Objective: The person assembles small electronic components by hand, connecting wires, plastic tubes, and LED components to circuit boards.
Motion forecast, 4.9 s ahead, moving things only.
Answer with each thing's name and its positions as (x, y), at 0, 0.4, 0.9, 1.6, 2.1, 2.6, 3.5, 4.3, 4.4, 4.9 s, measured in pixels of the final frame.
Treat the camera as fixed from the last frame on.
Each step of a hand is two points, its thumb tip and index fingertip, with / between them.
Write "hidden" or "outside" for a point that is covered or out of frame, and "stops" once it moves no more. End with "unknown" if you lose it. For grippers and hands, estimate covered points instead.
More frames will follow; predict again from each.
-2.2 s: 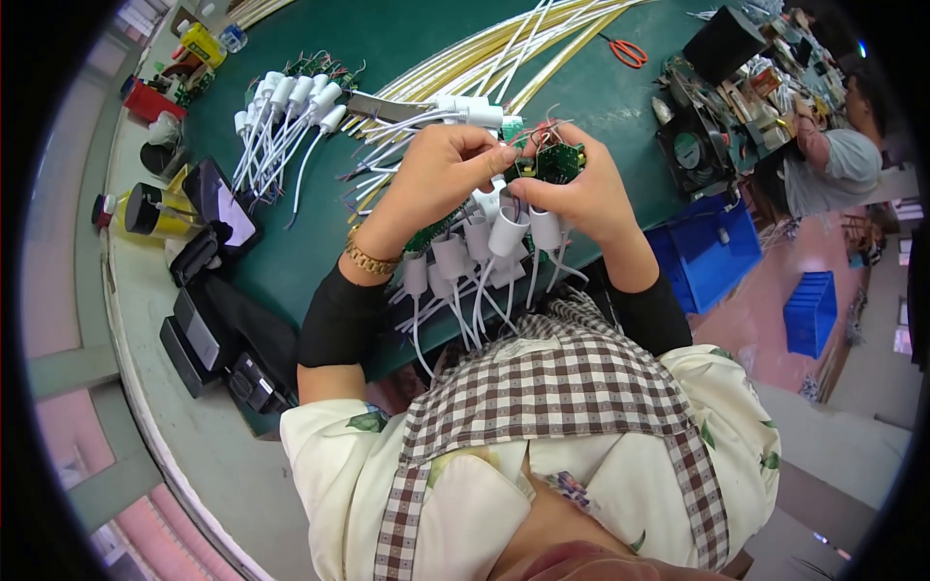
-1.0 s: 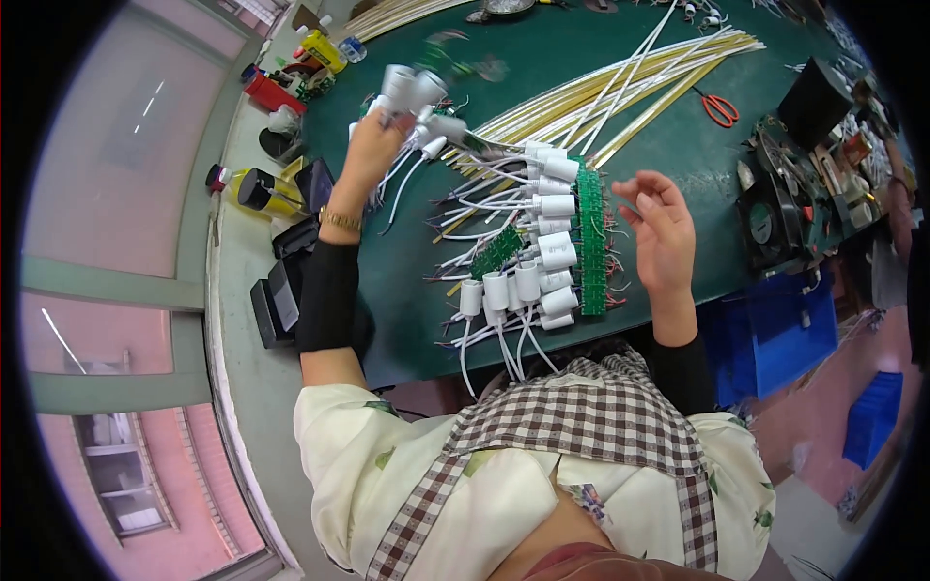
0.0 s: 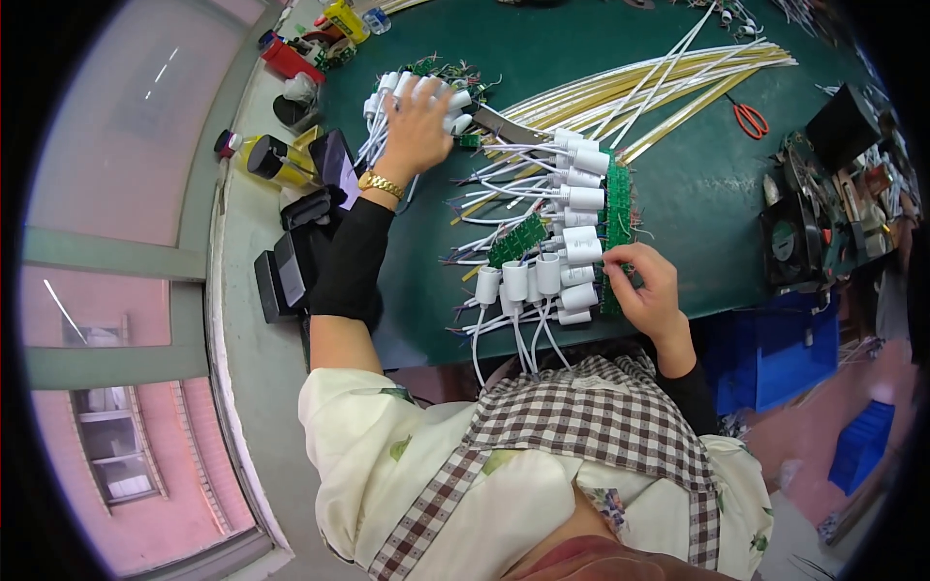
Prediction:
circuit board section with four white tubes: (519, 276) (519, 276) (519, 276) (536, 312) (548, 330) (558, 316) (560, 315) (563, 317) (565, 308) (579, 316)
left hand: (447, 130)/(439, 96) (463, 108)/(444, 97) (489, 98)/(459, 68) (539, 298)/(543, 262) (484, 235)/(487, 236) (528, 265)/(525, 267) (542, 283)/(563, 256) (547, 290)/(573, 244) (548, 275)/(564, 234) (566, 285)/(592, 250)
right hand: (614, 264)/(612, 258) (605, 282)/(603, 275) (600, 291)/(597, 286) (548, 286)/(544, 269) (557, 307)/(558, 302) (583, 285)/(572, 278) (567, 275)/(559, 280) (556, 296)/(556, 275) (559, 288)/(562, 271) (559, 307)/(567, 282)

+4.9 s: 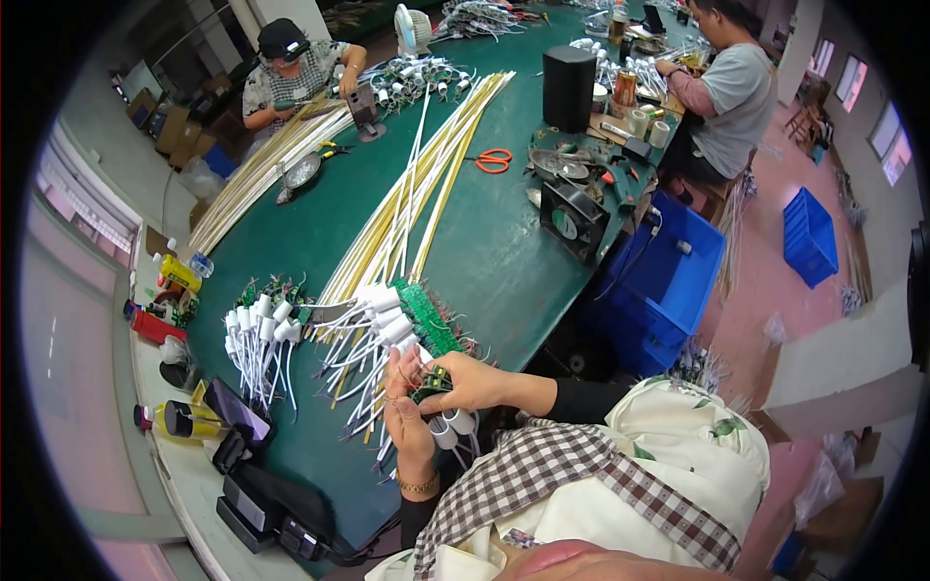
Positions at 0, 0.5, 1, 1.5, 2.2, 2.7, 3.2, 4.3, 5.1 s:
circuit board section with four white tubes: (443, 410) (446, 397) (449, 373) (215, 306) (236, 319) hidden hidden hidden hidden
green circuit board strip with white tubes and cables: (403, 328) (403, 328) (403, 328) (403, 328) (403, 328) (416, 359) (408, 410) (432, 395) (424, 402)
left hand: (404, 397)/(411, 361) (413, 374)/(396, 355) (472, 416)/(438, 381) (225, 325)/(228, 338) (231, 318)/(216, 329) (418, 311)/(409, 279) (354, 379)/(356, 380) (405, 419)/(398, 376) (382, 410)/(373, 366)
right hand: (421, 414)/(419, 394) (429, 399)/(421, 379) (430, 350)/(424, 328) (425, 356)/(409, 336) (479, 351)/(471, 345) (496, 361)/(488, 355) (495, 378)/(456, 350) (443, 312)/(445, 310) (442, 322)/(440, 315)

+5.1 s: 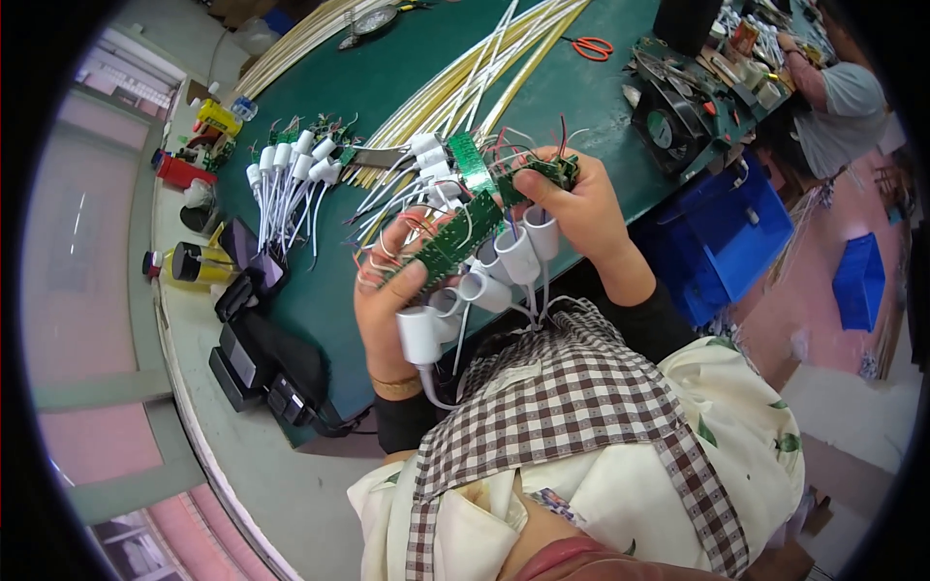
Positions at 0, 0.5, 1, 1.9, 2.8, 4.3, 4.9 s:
green circuit board strip with white tubes and cables: (477, 264) (374, 278) (374, 278) (374, 278) (374, 278) (406, 300) (468, 329)
circuit board piece with three white tubes: hidden (501, 251) (512, 257) (583, 190) (334, 124) hidden hidden
left hand: (417, 266)/(418, 214) (406, 235)/(390, 202) (476, 210)/(477, 183) (291, 310)/(314, 246) (319, 193)/(325, 201) (393, 294)/(403, 263) (459, 340)/(451, 302)
right hand: (515, 179)/(513, 173) (510, 218)/(492, 219) (492, 251)/(486, 242) (593, 140)/(574, 139) (404, 115)/(361, 128) (442, 260)/(426, 230) (481, 298)/(474, 294)

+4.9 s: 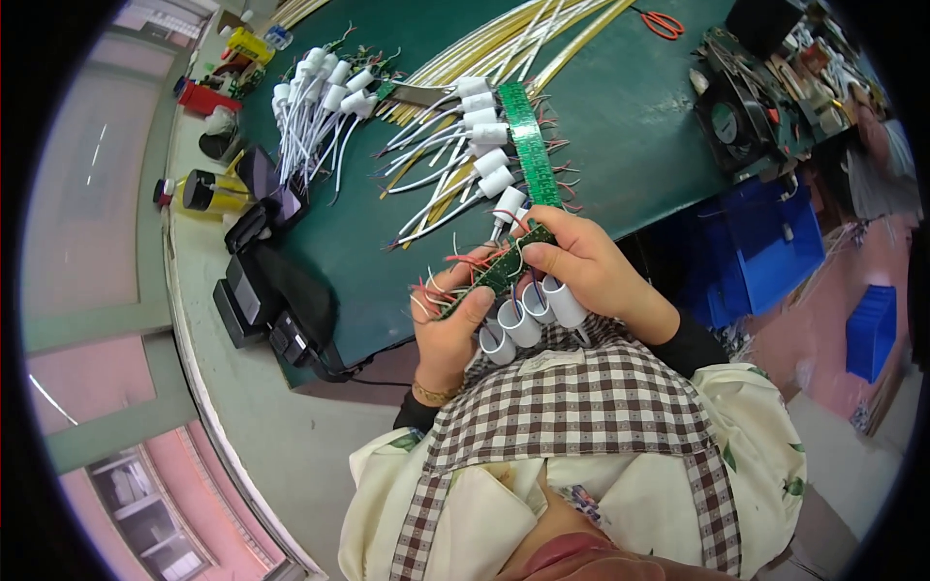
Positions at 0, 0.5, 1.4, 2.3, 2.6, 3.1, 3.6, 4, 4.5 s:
green circuit board strip with white tubes and cables: (511, 293) (520, 274) (499, 258) (455, 231) (431, 199) stops
circuit board piece with three white tubes: hidden hidden hidden (520, 240) (510, 239) (522, 237) (522, 232) (536, 243) (531, 223)
left hand: (491, 301)/(487, 257) (497, 261)/(491, 229) (505, 256)/(493, 231) (457, 204)/(441, 182) (486, 212)/(471, 217) (515, 216)/(505, 235) (519, 230)/(505, 222) (514, 233)/(506, 224) (526, 258)/(517, 190)
right hand: (523, 260)/(515, 253) (532, 230)/(516, 224) (529, 267)/(502, 241) (524, 234)/(510, 214) (519, 230)/(504, 213) (521, 232)/(515, 205) (521, 215)/(509, 199) (531, 234)/(511, 211) (546, 195)/(530, 175)

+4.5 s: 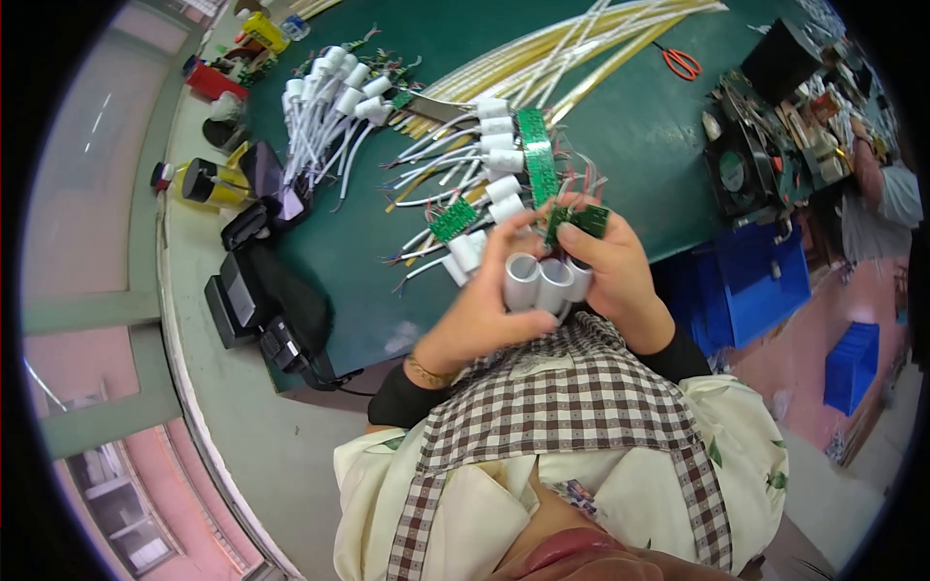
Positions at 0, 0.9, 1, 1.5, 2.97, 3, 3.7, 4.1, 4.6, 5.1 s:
green circuit board strip with white tubes and cables: (461, 241) (461, 241) (461, 241) (461, 241) (492, 283) (494, 286) (518, 292) (520, 283) (429, 154) (280, 78)
circuit board piece with three white tubes: (552, 269) (313, 63) (308, 64) (316, 60) hidden hidden hidden hidden hidden hidden
left hand: (538, 297)/(532, 226) (297, 72)/(291, 96) (297, 82)/(292, 102) (426, 220)/(415, 211) (485, 242)/(506, 225) (486, 245)/(505, 227) (508, 244)/(510, 227) (538, 252)/(470, 183) (418, 209)/(420, 204) (285, 93)/(279, 102)
right hand: (561, 235)/(546, 212) (498, 252)/(484, 255) (507, 253)/(493, 252) (603, 196)/(587, 270) (486, 252)/(470, 255) (487, 253)/(470, 254) (500, 265)/(493, 261) (508, 255)/(502, 246) (555, 206)/(501, 197) (522, 252)/(509, 252)

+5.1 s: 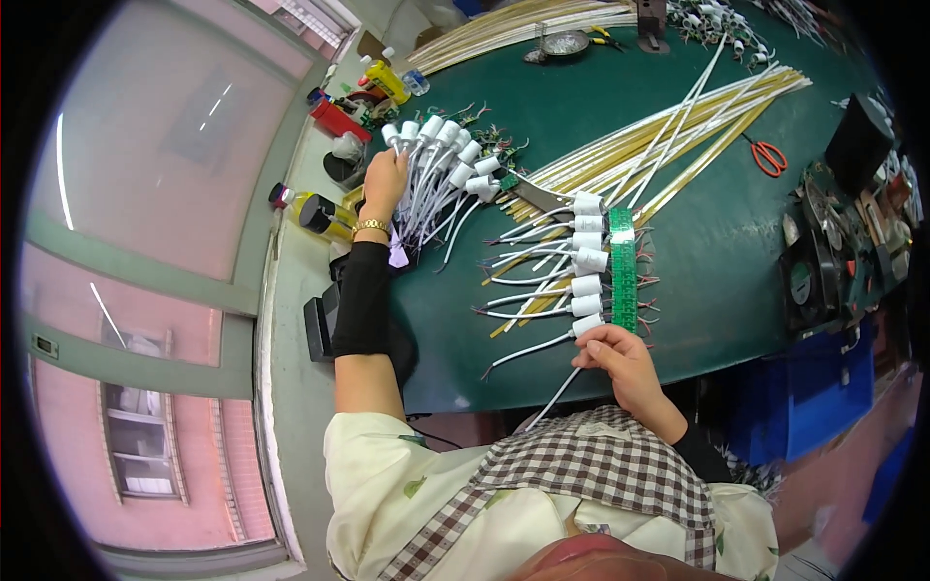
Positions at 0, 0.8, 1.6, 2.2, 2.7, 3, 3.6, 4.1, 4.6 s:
long green circuit board strip with eight white tubes: (597, 270) (597, 270) (596, 283) (536, 401) (584, 364) (585, 342) (564, 348) (573, 348) (563, 342)
left hand: (404, 152)/(397, 158) (392, 163)/(397, 152) (616, 231)/(623, 203) (467, 321)/(460, 288) (536, 321)/(549, 300) (543, 312)/(557, 294) (518, 307)/(523, 276) (624, 309)/(622, 298) (621, 278)/(611, 277)
right hand: (591, 345)/(580, 343) (573, 374)/(566, 371) (584, 386)/(574, 383) (646, 412)/(643, 330) (650, 312)/(623, 314) (643, 287)/(624, 291) (639, 298)/(625, 306) (649, 299)/(634, 301) (639, 273)/(636, 277)

